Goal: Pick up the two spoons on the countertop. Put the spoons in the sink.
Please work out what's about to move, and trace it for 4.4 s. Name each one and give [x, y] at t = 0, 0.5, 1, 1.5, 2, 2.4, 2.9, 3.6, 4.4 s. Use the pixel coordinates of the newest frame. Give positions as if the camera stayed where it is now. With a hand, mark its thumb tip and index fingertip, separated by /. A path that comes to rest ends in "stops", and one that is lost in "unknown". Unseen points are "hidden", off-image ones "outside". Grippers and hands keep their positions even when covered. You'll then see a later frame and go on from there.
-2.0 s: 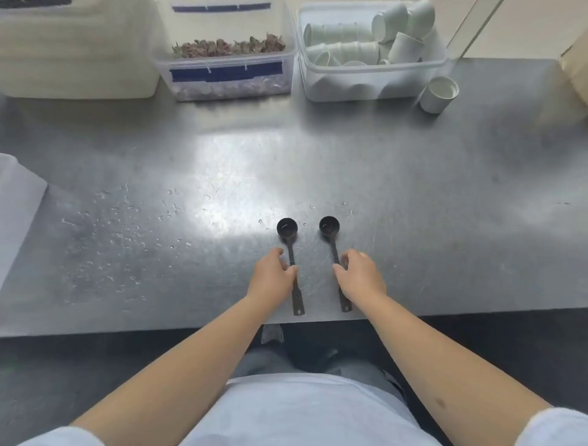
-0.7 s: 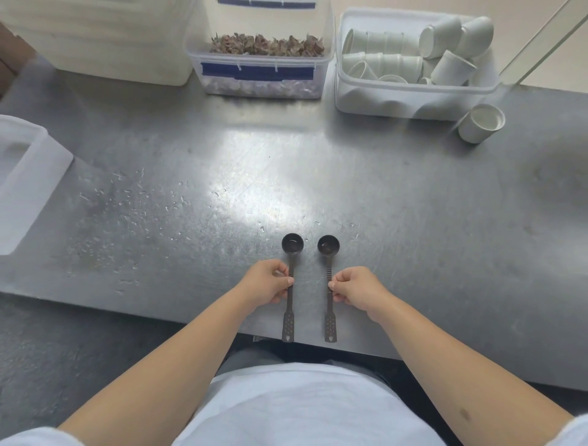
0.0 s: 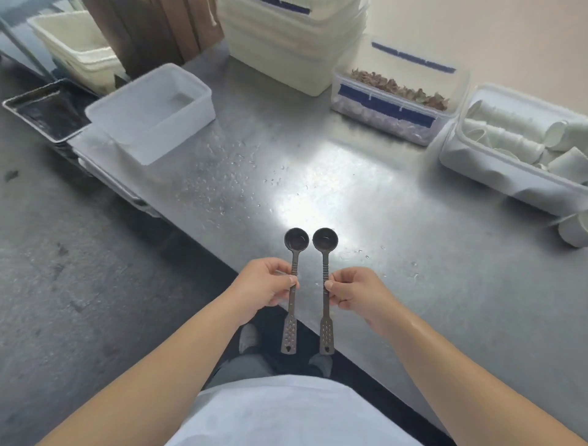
dark brown long-handled spoon: [293, 287] [117, 338] outside outside outside outside hidden outside outside
dark brown long-handled spoon: [326, 287] [154, 317] outside outside outside outside hidden outside outside
left hand: [295, 280]/[297, 278] [110, 330]/[111, 326] outside outside outside outside unknown
right hand: [324, 283]/[324, 289] [150, 310]/[148, 326] outside outside outside outside unknown

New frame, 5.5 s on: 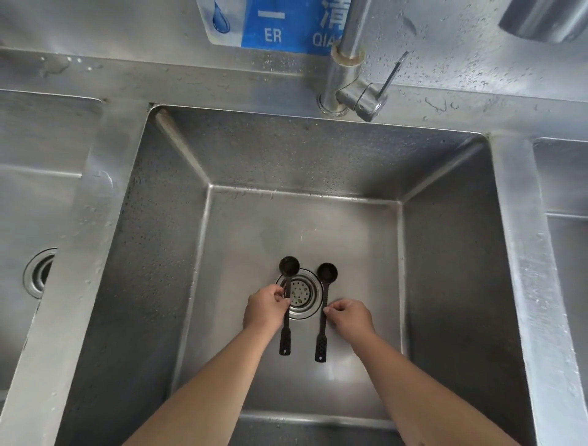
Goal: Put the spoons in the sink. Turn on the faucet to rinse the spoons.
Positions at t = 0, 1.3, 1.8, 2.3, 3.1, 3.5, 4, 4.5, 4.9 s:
dark brown long-handled spoon: [323, 310] [328, 314] [328, 314] [328, 314] [328, 314] [328, 314] [324, 321] [353, 373] [401, 407]
metal faucet lever handle: [378, 97] hidden [371, 86] [375, 87] [379, 91] stops
left hand: [288, 297]/[283, 291] [370, 54]/[348, 30] [358, 59]/[358, 55] [346, 52]/[356, 52] [324, 243]/[315, 230] [334, 313]/[334, 321] [327, 318]/[328, 314] [346, 319]/[347, 299] [374, 331]/[376, 306]
right hand: [323, 310]/[325, 317] [383, 77]/[383, 93] [382, 68]/[381, 62] [386, 92]/[384, 95] [348, 232]/[346, 248] [331, 319]/[327, 318] [327, 325]/[317, 324] [343, 368]/[334, 372] [386, 398]/[373, 404]

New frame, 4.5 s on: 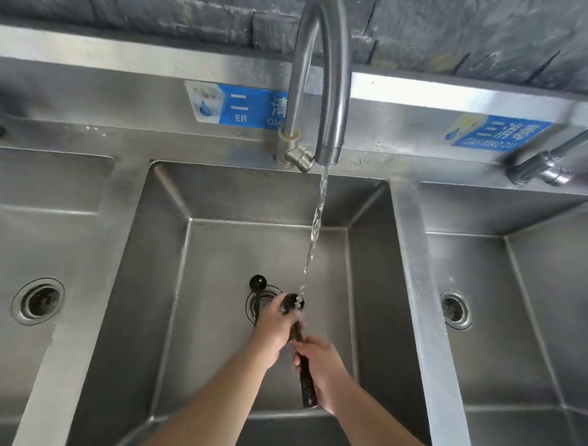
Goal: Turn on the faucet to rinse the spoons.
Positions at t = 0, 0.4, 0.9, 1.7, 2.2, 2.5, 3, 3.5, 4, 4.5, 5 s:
dark brown long-handled spoon: [300, 348] [324, 354] [319, 326] [319, 298] [347, 300] [338, 281] [268, 253] [293, 254] [385, 307] [318, 266] [259, 235]
left hand: [298, 315]/[299, 300] [313, 315]/[315, 298] [309, 297]/[296, 273] [297, 278]/[297, 245] [319, 280]/[318, 248] [290, 262]/[285, 227] [207, 251]/[195, 217] [225, 243]/[223, 230] [322, 275]/[324, 252] [260, 247]/[255, 220] [195, 224]/[190, 198]
right hand: [296, 351]/[289, 353] [321, 359]/[311, 362] [316, 339]/[307, 345] [313, 303]/[312, 315] [337, 298]/[335, 311] [356, 303]/[360, 295] [316, 273]/[320, 257] [348, 265]/[341, 278] [432, 336]/[431, 351] [367, 296]/[366, 297] [319, 263]/[318, 258]

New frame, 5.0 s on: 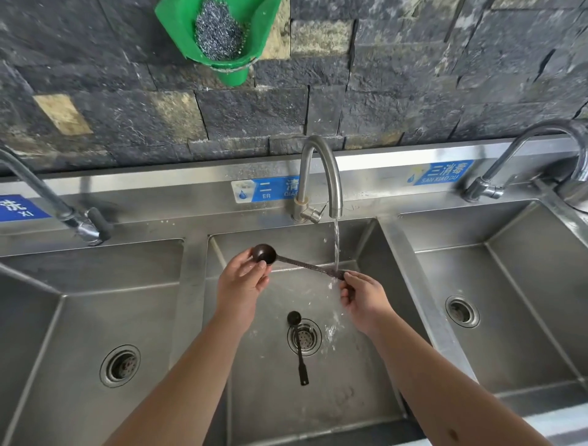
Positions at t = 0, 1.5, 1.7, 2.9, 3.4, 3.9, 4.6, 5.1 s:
dark brown long-handled spoon: [299, 347] [299, 347] [299, 347] [299, 347] [299, 347] [300, 345] [353, 328] [355, 331]
dark brown long-handled spoon: [304, 265] [461, 287] [493, 295] [469, 347] stops
left hand: [265, 265]/[257, 251] [461, 288]/[459, 280] [495, 296]/[495, 291] [480, 316]/[471, 301] [343, 337]/[339, 323] [300, 346]/[300, 335] [340, 315]/[329, 301] [338, 315]/[330, 295]
right hand: [343, 279]/[342, 275] [472, 315]/[472, 319] [492, 313]/[489, 321] [486, 320]/[486, 315] [353, 326]/[349, 316] [305, 347]/[304, 344] [358, 338]/[358, 350] [370, 343]/[360, 346]

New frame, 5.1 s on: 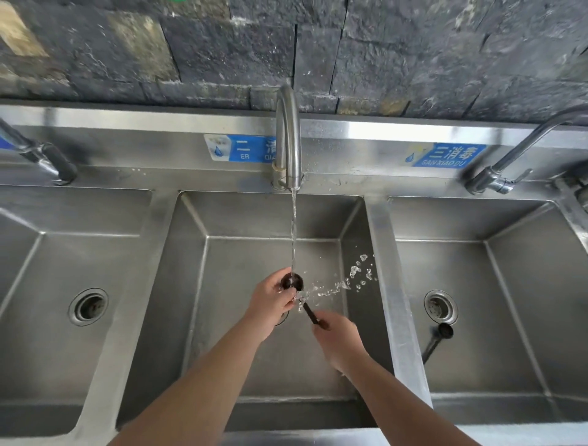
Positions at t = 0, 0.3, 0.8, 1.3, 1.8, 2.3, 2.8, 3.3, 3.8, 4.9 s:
dark brown long-handled spoon: [310, 312] [319, 305] [299, 277] [272, 260] [268, 258] [329, 260] [334, 271] [320, 257] [251, 242] [346, 276]
left hand: [293, 293]/[291, 271] [293, 288]/[288, 262] [269, 277]/[263, 252] [234, 266]/[225, 241] [227, 263]/[222, 241] [285, 258]/[278, 238] [288, 250]/[286, 243] [276, 246]/[274, 228] [204, 243]/[201, 225] [303, 259]/[307, 251]
right hand: [320, 327]/[309, 328] [337, 333]/[329, 327] [334, 298]/[339, 293] [308, 278]/[309, 269] [311, 273]/[312, 260] [375, 284]/[377, 270] [375, 294]/[374, 283] [361, 276]/[369, 267] [297, 254]/[304, 242] [378, 299]/[380, 289]

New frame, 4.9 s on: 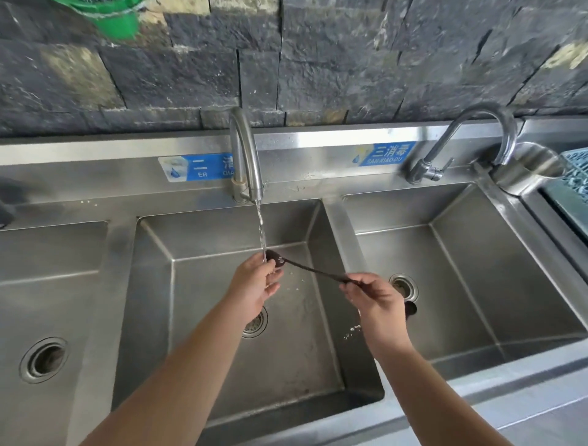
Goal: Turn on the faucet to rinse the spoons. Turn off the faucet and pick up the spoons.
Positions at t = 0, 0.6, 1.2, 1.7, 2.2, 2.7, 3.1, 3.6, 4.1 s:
dark brown long-handled spoon: [316, 271] [305, 306] [426, 280] [406, 309] [393, 312] [399, 307] stops
left hand: [274, 264]/[277, 256] [307, 299]/[313, 294] [418, 283]/[426, 278] [399, 310]/[400, 309] [389, 314]/[390, 313] [405, 298]/[396, 290] [359, 268]/[342, 244] [249, 244]/[237, 222] [242, 209]/[243, 176]
right hand: [347, 287]/[347, 277] [319, 344]/[305, 338] [423, 299]/[417, 291] [404, 310]/[397, 309] [394, 316]/[387, 317] [417, 298]/[409, 298] [373, 282]/[382, 244] [254, 253]/[259, 224] [244, 209]/[254, 185]

